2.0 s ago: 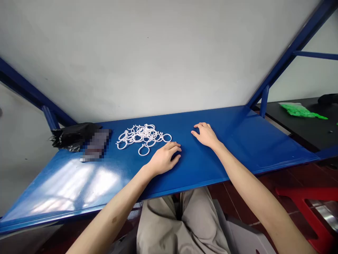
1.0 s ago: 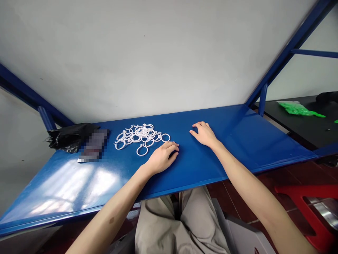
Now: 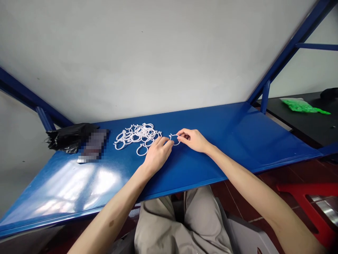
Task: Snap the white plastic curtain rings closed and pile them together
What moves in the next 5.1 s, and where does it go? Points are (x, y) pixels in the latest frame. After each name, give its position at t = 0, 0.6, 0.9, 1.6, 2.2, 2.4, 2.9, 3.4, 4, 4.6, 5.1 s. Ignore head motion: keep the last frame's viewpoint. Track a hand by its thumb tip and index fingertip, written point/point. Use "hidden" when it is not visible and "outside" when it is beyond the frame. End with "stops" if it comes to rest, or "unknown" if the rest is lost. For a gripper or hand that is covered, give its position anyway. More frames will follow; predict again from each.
white plastic curtain ring: (175, 140) (173, 141) (173, 142) (173, 146) (174, 149) (174, 146) (199, 128) (206, 125) stops
white plastic curtain ring: hidden hidden hidden hidden hidden hidden hidden hidden (167, 133) (173, 142) (174, 141)
left hand: (171, 145)/(174, 144) (170, 141)/(169, 140) (170, 140)/(170, 140) (170, 143)/(171, 144) (168, 146)/(171, 149) (171, 144)/(172, 144) (154, 134)/(154, 134) (153, 136)/(152, 138) (166, 139)/(167, 140) (170, 142)/(169, 145) (169, 141)/(170, 140)
right hand: (178, 137)/(176, 137) (175, 140)/(176, 139) (174, 142)/(173, 140) (174, 144)/(175, 147) (174, 148)/(176, 151) (174, 143)/(174, 145) (200, 125)/(199, 127) (206, 121)/(208, 123) (185, 129)/(186, 132) (175, 142)/(177, 144) (176, 139)/(175, 139)

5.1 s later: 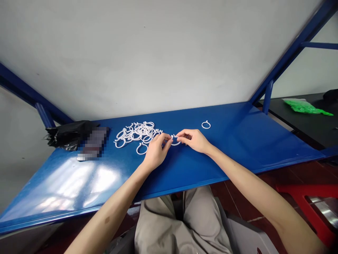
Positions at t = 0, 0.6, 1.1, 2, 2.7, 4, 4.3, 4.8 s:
white plastic curtain ring: (175, 140) (176, 144) (176, 148) (202, 126) stops
white plastic curtain ring: hidden hidden hidden hidden (169, 136) (174, 142) (175, 143) (176, 146)
left hand: (170, 140)/(171, 139) (171, 141)/(172, 142) (170, 144)/(172, 147) (160, 139)/(158, 138) (172, 141)/(169, 142) (171, 139)/(171, 138) (171, 140)/(171, 141) (172, 142)/(172, 145)
right hand: (177, 138)/(176, 138) (176, 141)/(176, 143) (175, 146)/(176, 149) (202, 123)/(202, 122) (177, 138)/(176, 138) (176, 139)/(174, 139) (175, 139)/(174, 140) (175, 142)/(175, 145)

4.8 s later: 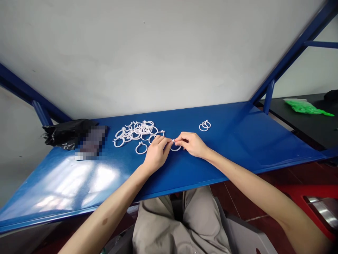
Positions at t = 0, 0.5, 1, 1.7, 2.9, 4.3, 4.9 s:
white plastic curtain ring: (176, 146) (174, 145) (199, 127) hidden (199, 128) stops
white plastic curtain ring: hidden hidden hidden (160, 135) (172, 144) (193, 127) (194, 129)
white plastic curtain ring: hidden hidden hidden hidden (160, 136) (165, 136) (172, 140)
left hand: (172, 142)/(172, 144) (172, 140)/(172, 142) (163, 140)/(160, 134) (160, 137)/(162, 132) (170, 141)/(171, 142) (166, 139)/(166, 140) (175, 144)/(173, 146)
right hand: (174, 142)/(175, 144) (174, 139)/(173, 142) (200, 124)/(199, 121) (183, 132)/(182, 130) (174, 143)/(169, 139) (187, 127)/(187, 128) (175, 139)/(175, 142)

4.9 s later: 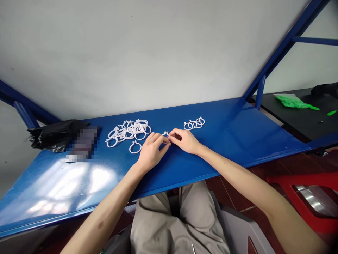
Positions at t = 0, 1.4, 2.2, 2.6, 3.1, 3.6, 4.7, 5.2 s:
white plastic curtain ring: (165, 138) (167, 143) (193, 123) hidden hidden hidden hidden hidden
white plastic curtain ring: hidden hidden hidden (168, 134) (168, 135) (165, 140) (180, 126) (194, 122)
left hand: (169, 142)/(167, 144) (166, 141)/(167, 141) (147, 134)/(148, 134) (165, 140)/(167, 139) (164, 139)/(165, 139) (163, 136)/(165, 136) (153, 130)/(152, 128) (139, 127)/(139, 128)
right hand: (169, 137)/(169, 139) (169, 141)/(169, 143) (195, 119)/(193, 116) (177, 127)/(174, 125) (171, 134)/(170, 134) (169, 138)/(167, 138) (181, 123)/(179, 124) (195, 118)/(193, 117)

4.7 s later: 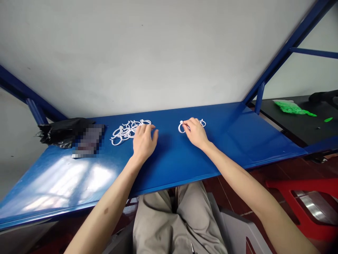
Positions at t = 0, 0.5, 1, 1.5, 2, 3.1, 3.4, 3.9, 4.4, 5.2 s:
white plastic curtain ring: (183, 128) (196, 124) hidden hidden hidden hidden hidden hidden hidden hidden
white plastic curtain ring: hidden hidden (168, 135) (172, 136) (168, 140) (204, 122) hidden hidden hidden hidden
white plastic curtain ring: hidden hidden hidden hidden hidden hidden (149, 128) (165, 139) (169, 139) (170, 141)
left hand: (156, 130)/(156, 128) (144, 127)/(143, 127) (172, 143)/(171, 144) (170, 138)/(169, 136) (164, 137)/(168, 137) (148, 131)/(149, 128) (153, 129)/(153, 124) (165, 135)/(166, 132) (168, 136)/(167, 135) (169, 137)/(169, 135)
right hand: (184, 125)/(181, 126) (197, 121)/(195, 119) (171, 137)/(170, 138) (176, 133)/(171, 130) (172, 140)/(167, 134) (205, 121)/(203, 120) (204, 117)/(201, 117) (171, 137)/(168, 136) (172, 137)/(168, 137) (173, 137)/(170, 137)

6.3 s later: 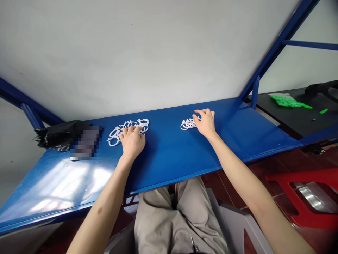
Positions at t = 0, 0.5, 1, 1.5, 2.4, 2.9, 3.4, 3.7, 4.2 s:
white plastic curtain ring: hidden (148, 136) (167, 138) (166, 142) (166, 143) (186, 119) hidden hidden hidden
white plastic curtain ring: (134, 146) (134, 146) (134, 146) (134, 146) (134, 146) (146, 144) (157, 141) (156, 143) (162, 137)
left hand: (140, 134)/(142, 128) (145, 131)/(147, 129) (164, 135)/(163, 134) (163, 139)/(164, 140) (164, 139)/(165, 140) (150, 138)/(146, 137) (159, 139)/(157, 134) (154, 139)/(156, 138) (161, 136)/(159, 134)
right hand: (194, 115)/(194, 111) (177, 125)/(174, 123) (168, 134)/(165, 134) (167, 140)/(165, 140) (167, 140)/(165, 141) (189, 116)/(187, 114) (187, 118)/(185, 116) (164, 139)/(164, 136) (166, 137)/(164, 135)

